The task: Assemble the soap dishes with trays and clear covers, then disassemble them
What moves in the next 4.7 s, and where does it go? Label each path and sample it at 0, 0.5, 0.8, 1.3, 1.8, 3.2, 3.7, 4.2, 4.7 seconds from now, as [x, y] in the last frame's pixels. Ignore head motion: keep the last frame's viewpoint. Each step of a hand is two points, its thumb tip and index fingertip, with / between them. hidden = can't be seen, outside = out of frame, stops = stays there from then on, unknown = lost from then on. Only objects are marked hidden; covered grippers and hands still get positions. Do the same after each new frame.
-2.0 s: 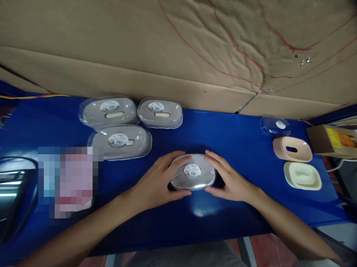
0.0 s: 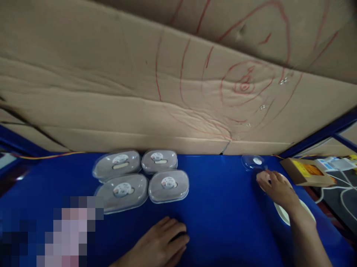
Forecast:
cream soap tray: [293, 213] [293, 213] [288, 210] [248, 214] [209, 204] [202, 228] hidden hidden hidden
peach slotted soap dish: [274, 182] [274, 182] [274, 182] [274, 182] hidden [211, 204] [201, 225] [198, 229] [197, 226]
left hand: [182, 243]/[188, 244] [184, 236]/[187, 238] [185, 237]/[192, 240] [188, 248]/[201, 241] [185, 244]/[201, 228] [179, 240]/[190, 215] [187, 239]/[189, 209] [184, 244]/[191, 210] [180, 247]/[189, 210]

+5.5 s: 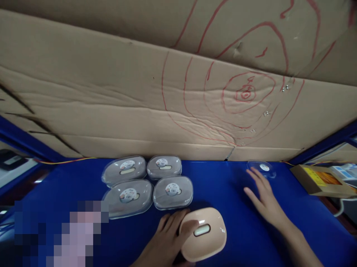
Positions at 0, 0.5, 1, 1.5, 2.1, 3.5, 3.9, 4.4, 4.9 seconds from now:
peach slotted soap dish: [202, 234] [204, 235] [205, 242] [204, 239] [204, 236] [202, 238] stops
clear cover with sticker: [261, 170] [260, 173] [258, 176] [254, 181] [234, 195] [203, 237] stops
left hand: [183, 260]/[196, 225] [183, 265]/[199, 227] outside/[199, 232] [187, 254]/[194, 229] [190, 261]/[195, 219] [187, 262]/[193, 216] [189, 262]/[193, 216] [191, 263]/[196, 215] [192, 265]/[197, 216]
right hand: [246, 190]/[246, 172] [254, 180]/[258, 169] [253, 181]/[260, 172] [251, 187]/[256, 174] [231, 209]/[236, 181] [218, 255]/[198, 222] [215, 263]/[198, 221] outside/[200, 220] outside/[200, 220]

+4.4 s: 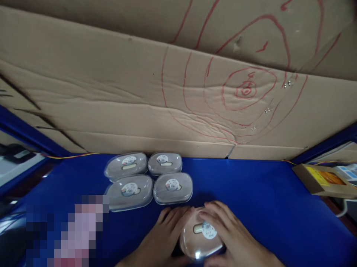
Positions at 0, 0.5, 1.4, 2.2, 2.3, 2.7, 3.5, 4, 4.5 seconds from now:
left hand: [190, 256]/[194, 210] [190, 258]/[196, 211] [184, 253]/[193, 215] [185, 258]/[193, 213] [185, 258]/[193, 213] [185, 259]/[194, 213] [184, 263]/[194, 211] stops
right hand: outside/[199, 216] outside/[199, 215] [212, 259]/[200, 218] [211, 265]/[199, 218] [211, 265]/[199, 218] [214, 260]/[201, 217] stops

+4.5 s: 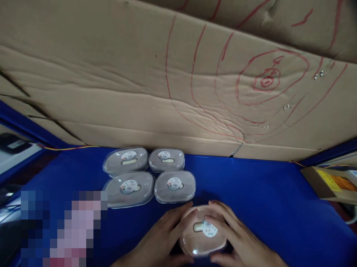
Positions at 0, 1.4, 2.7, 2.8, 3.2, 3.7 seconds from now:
left hand: [184, 266]/[196, 212] [185, 262]/[198, 212] [186, 263]/[194, 210] [186, 262]/[195, 210] outside/[195, 211] outside/[195, 211]

